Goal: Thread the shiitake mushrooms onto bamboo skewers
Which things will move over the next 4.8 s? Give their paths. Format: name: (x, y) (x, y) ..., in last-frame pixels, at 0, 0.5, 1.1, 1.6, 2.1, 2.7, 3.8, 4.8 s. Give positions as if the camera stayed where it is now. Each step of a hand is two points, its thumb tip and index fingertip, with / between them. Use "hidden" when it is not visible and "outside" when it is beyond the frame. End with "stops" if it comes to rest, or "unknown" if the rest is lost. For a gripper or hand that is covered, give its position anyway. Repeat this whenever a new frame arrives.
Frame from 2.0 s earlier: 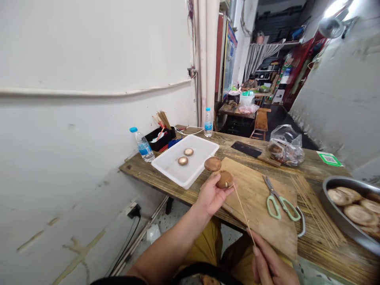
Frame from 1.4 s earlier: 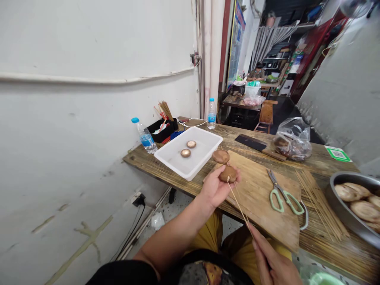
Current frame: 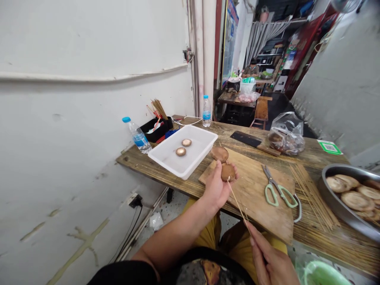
brown shiitake mushroom: (219, 154) (222, 153) (227, 154) (228, 160) (230, 161) (230, 161) (230, 161) (231, 166)
brown shiitake mushroom: (227, 172) (230, 172) (236, 175) (236, 181) (237, 182) (237, 182) (241, 182) (242, 191)
bamboo skewer: (236, 199) (237, 199) (240, 200) (243, 201) (243, 203) (244, 204) (245, 202) (245, 213)
bamboo skewer: (243, 209) (245, 208) (250, 210) (250, 203) (252, 206) (253, 206) (255, 206) hidden
left hand: (220, 160)/(228, 162) (223, 160)/(231, 161) (226, 163)/(238, 164) (219, 156)/(233, 156) (221, 153)/(232, 153) (222, 155)/(233, 154) (230, 158)/(235, 156) (229, 165)/(235, 163)
right hand: (253, 246)/(244, 220) (250, 240)/(241, 216) (250, 233)/(243, 209) (254, 228)/(244, 221) (255, 231)/(247, 219) (253, 232)/(247, 217) (256, 229)/(245, 215) unknown

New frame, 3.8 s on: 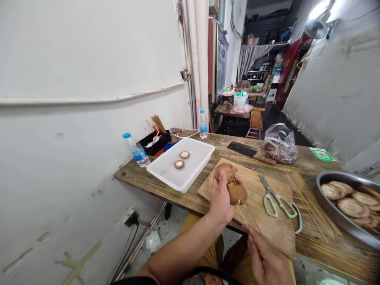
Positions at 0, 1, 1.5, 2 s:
brown shiitake mushroom: (226, 173) (226, 178) (231, 188) (238, 180)
brown shiitake mushroom: (237, 193) (238, 203) (243, 217) (244, 203)
bamboo skewer: (242, 214) (242, 225) (245, 234) (245, 217)
left hand: (225, 171)/(230, 168) (224, 177)/(230, 175) (228, 186)/(235, 184) (229, 182)/(227, 171)

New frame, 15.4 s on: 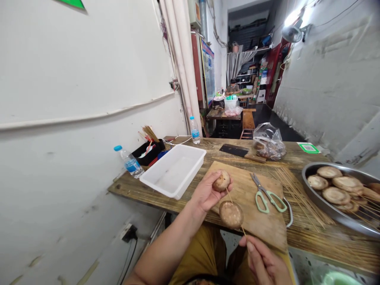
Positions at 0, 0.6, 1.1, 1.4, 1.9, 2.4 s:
pale shiitake mushroom: (231, 214) (232, 213) (232, 209) (237, 201) (233, 203) (234, 209)
pale shiitake mushroom: (221, 181) (225, 184) (227, 185) (233, 176) (225, 176) (226, 180)
bamboo skewer: (236, 217) (238, 215) (238, 213) (243, 208) (239, 212) (241, 219)
left hand: (222, 172)/(224, 172) (225, 175)/(227, 175) (229, 176)/(229, 177) (224, 176)/(236, 179) (233, 186)/(237, 189) (238, 194)/(239, 195)
right hand: (247, 247)/(238, 246) (247, 247)/(239, 242) (247, 241)/(239, 238) (250, 233)/(243, 230) (243, 234)/(236, 231) (244, 238)/(237, 232)

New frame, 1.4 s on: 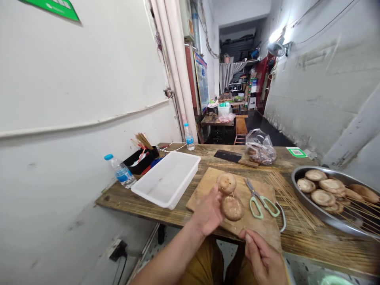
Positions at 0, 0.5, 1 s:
pale shiitake mushroom: (232, 207) (227, 210) (229, 216)
bamboo skewer: (237, 215) (233, 219) (236, 227)
left hand: (218, 183)/(230, 185) (227, 193)/(230, 196) (232, 201)/(233, 201)
right hand: (245, 240)/(238, 237) (237, 242)/(231, 239) (238, 246)/(232, 240)

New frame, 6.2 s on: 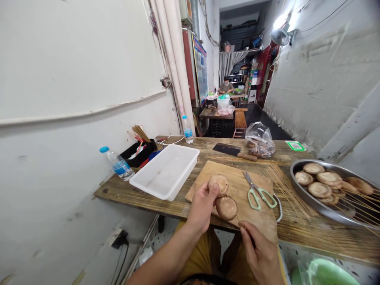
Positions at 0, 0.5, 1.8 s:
pale shiitake mushroom: (226, 207) (234, 201) (219, 200)
pale shiitake mushroom: (218, 186) (223, 180) (212, 178)
bamboo skewer: (233, 217) (236, 213) (216, 217)
left hand: (218, 182)/(222, 180) (227, 192)/(239, 192) (221, 189)/(225, 191)
right hand: (243, 235)/(240, 225) (233, 224)/(227, 228) (274, 189)/(278, 189)

